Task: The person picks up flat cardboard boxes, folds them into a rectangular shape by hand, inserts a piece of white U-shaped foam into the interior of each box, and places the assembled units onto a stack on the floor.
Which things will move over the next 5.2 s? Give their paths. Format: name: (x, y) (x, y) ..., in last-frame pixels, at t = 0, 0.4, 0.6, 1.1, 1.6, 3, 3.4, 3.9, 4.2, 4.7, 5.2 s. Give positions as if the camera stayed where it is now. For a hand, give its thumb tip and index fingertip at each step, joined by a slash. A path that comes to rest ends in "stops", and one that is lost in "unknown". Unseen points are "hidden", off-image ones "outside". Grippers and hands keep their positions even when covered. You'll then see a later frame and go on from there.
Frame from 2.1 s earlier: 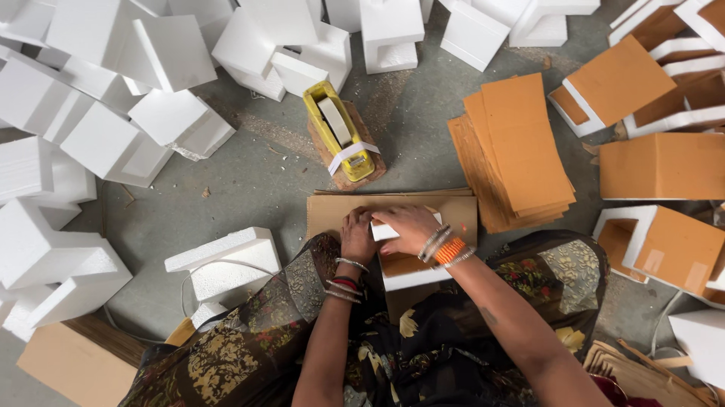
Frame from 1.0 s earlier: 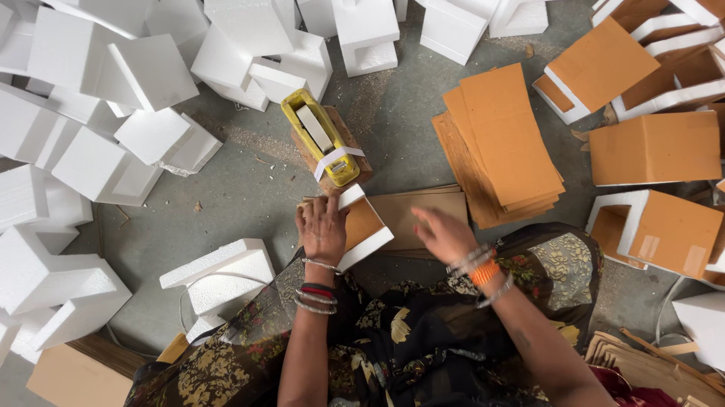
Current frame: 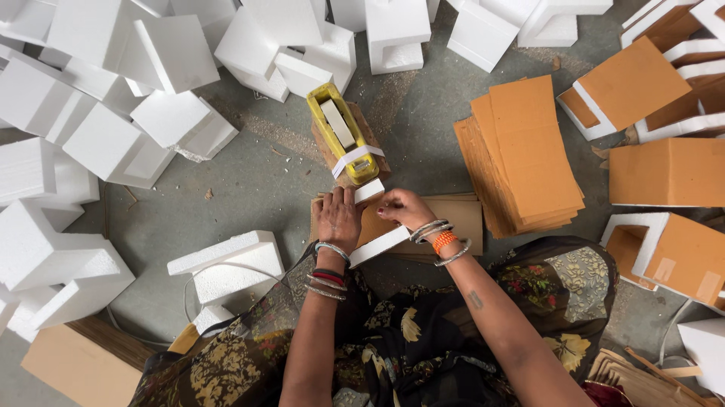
U-shaped foam piece covered in orange cardboard: (372, 224) (373, 225) (373, 226) (374, 232) (376, 232) (402, 223) (401, 227) (400, 218) stops
left hand: (362, 204)/(351, 191) (357, 208)/(349, 192) (358, 210)/(352, 194) (361, 215)/(356, 194) (362, 214)/(355, 195) (381, 213)/(371, 195) (380, 214)/(371, 198) (380, 209)/(367, 197) (376, 207)/(364, 189) (384, 203)/(362, 185) (384, 209)/(373, 195)
right hand: (381, 212)/(383, 206) (384, 202)/(394, 176) (388, 185)/(389, 158) (370, 183)/(378, 145) (367, 175)/(374, 142) (419, 201)/(417, 183) (353, 149)/(357, 146) (396, 217)/(394, 217) (386, 217)/(388, 217) (386, 216)/(387, 219) (387, 217)/(397, 215)

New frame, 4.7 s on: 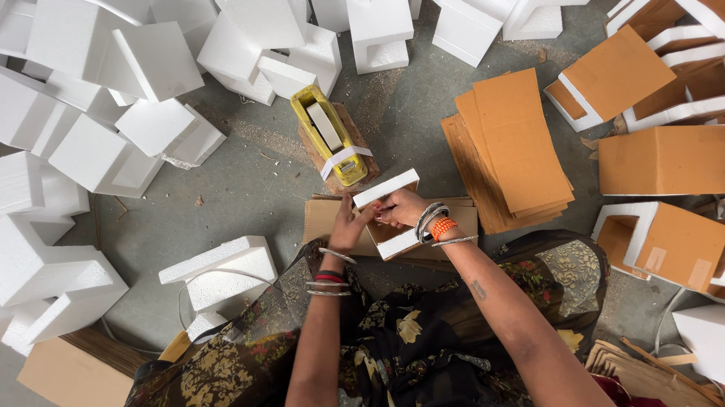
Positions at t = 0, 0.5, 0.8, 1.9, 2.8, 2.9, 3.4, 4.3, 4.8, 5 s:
U-shaped foam piece covered in orange cardboard: (391, 215) (390, 216) (394, 220) (399, 239) (369, 223) (373, 226) stops
left hand: (376, 204)/(354, 187) (376, 211)/(364, 197) (375, 212)/(364, 196) (385, 227)/(374, 206) (355, 220)/(343, 195) (357, 219)/(345, 191) (357, 216)/(343, 196) (353, 220)/(348, 193) (357, 223)/(349, 195) (359, 221)/(351, 196)
right hand: (379, 217)/(381, 219) (379, 218)/(389, 216) (358, 180)/(356, 148) (362, 196)/(365, 162) (410, 239)/(410, 210) (417, 232)/(410, 210) (339, 157)/(348, 160) (371, 226)/(369, 216) (367, 217)/(366, 213) (365, 233)/(367, 223)

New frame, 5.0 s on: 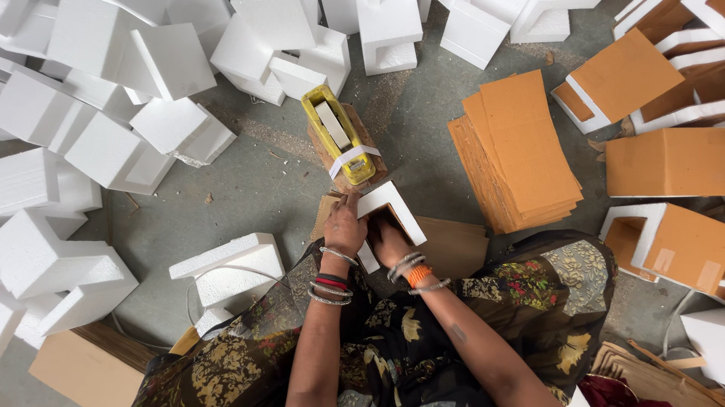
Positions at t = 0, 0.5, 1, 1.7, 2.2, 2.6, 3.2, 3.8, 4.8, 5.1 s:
U-shaped foam piece covered in orange cardboard: (385, 224) (385, 230) (389, 238) (393, 241) (392, 249) (387, 263) (450, 230) hidden hidden hidden
orange cardboard sheet: (528, 140) (528, 140) (528, 140) (528, 140) (528, 140) (528, 140) (528, 140) (528, 140) (558, 129) (554, 125)
left hand: (366, 220)/(358, 195) (366, 220)/(362, 196) (369, 227)/(362, 205) (379, 232)/(375, 202) (381, 250)/(370, 233) (362, 238)/(368, 230) (375, 226)/(370, 210) (373, 227)/(367, 213) (349, 244)/(330, 212) (348, 243)/(332, 212)
right hand: (372, 232)/(374, 223) (367, 184)/(368, 149) (367, 191)/(365, 150) (371, 190)/(375, 165) (388, 236)/(384, 204) (399, 244)/(390, 207) (502, 217)/(526, 178) outside (542, 174)/(579, 144) (566, 158)/(608, 141)

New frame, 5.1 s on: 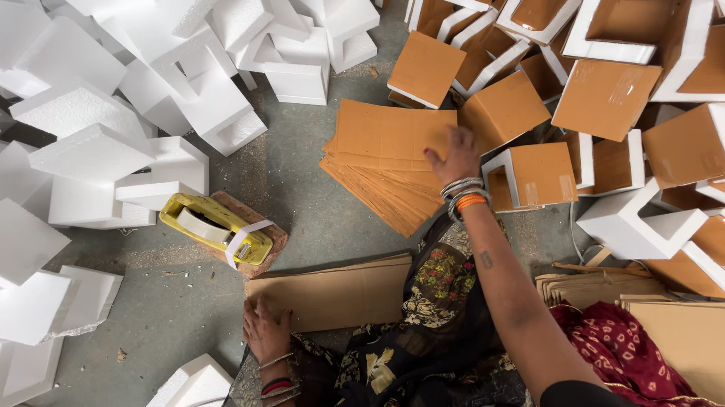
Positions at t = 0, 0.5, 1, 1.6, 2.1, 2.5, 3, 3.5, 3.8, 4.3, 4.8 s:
white U-shaped foam piece: hidden hidden hidden hidden hidden (254, 119) (349, 298) (351, 310) (342, 309) (343, 307) (345, 303)
brown cardboard strip: (332, 294) (332, 294) (332, 294) (332, 294) (332, 294) (332, 294) (332, 294) (332, 294) (310, 302) (310, 301) (316, 305)
orange cardboard sheet: (397, 136) (398, 151) (397, 165) stops
left hand: (290, 313)/(259, 293) (290, 313)/(262, 293) (290, 313)/(264, 295) (303, 311)/(265, 285) (312, 314)/(271, 285) (313, 318)/(271, 289) (304, 309)/(269, 285) (274, 305)/(257, 290) (275, 309)/(261, 292) (279, 313)/(276, 306) (321, 289)/(310, 289)
right hand: (427, 151)/(449, 126) (443, 177)/(460, 157) (519, 189)/(536, 162) (319, 181)/(311, 153) unknown

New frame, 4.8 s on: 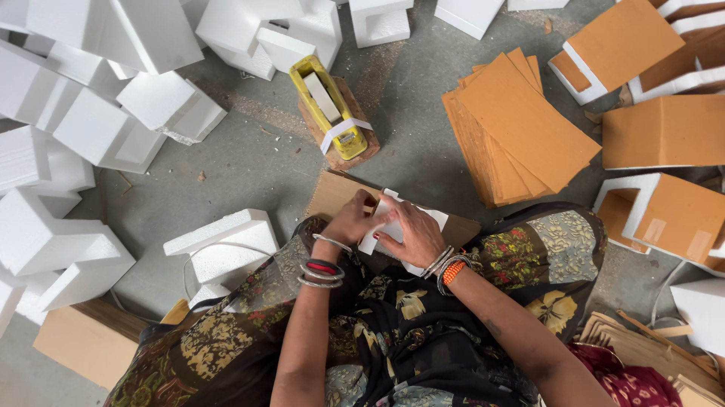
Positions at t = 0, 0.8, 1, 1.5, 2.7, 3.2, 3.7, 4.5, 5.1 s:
white U-shaped foam piece: (399, 230) (355, 205) (356, 204) (361, 206) (355, 201) (352, 196) (354, 200) stops
brown cardboard strip: (374, 217) (402, 214) (404, 213) (403, 226) (369, 229) (365, 226) (364, 229) (364, 232) (370, 228)
left hand: (383, 206)/(370, 204) (339, 201)/(318, 183) (340, 201)/(318, 180) (346, 199)/(325, 178) (357, 187)/(348, 156) (356, 187)/(336, 159) (356, 189)/(335, 159) (352, 191)/(337, 163) (349, 190)/(336, 165)
right hand: (380, 235)/(384, 192) (416, 214)/(438, 185) (420, 213)/(444, 185) (400, 214)/(400, 177) (361, 238)/(374, 216) (358, 233)/(369, 210) (366, 231)/(371, 202) (364, 185)/(367, 162) (493, 116)/(476, 73)

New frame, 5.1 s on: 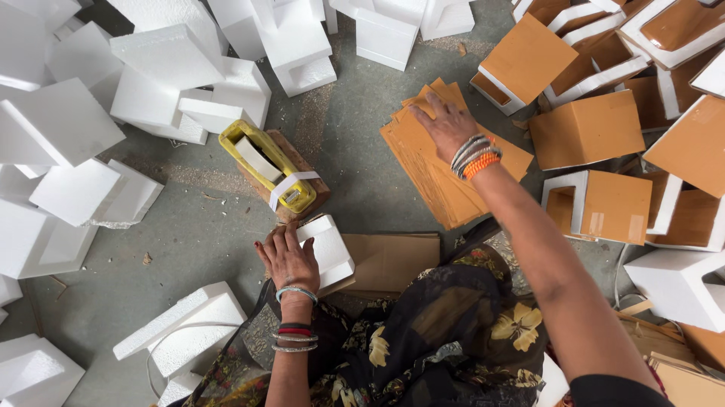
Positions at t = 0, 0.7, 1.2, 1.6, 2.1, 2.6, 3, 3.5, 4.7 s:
brown cardboard strip: (335, 285) (340, 284) hidden hidden hidden hidden hidden (328, 298) (336, 293)
orange cardboard sheet: (467, 153) (476, 151) (349, 282) (332, 300) (318, 277) (310, 282) (311, 282) (314, 262) (316, 263)
right hand: (437, 142)/(412, 105) (472, 125)/(468, 113) (388, 231)/(387, 215) (334, 242)/(327, 234) (312, 238)/(302, 228) (328, 303)/(317, 266) (332, 321)/(321, 291) (324, 281)/(339, 276) (323, 240)/(322, 201)

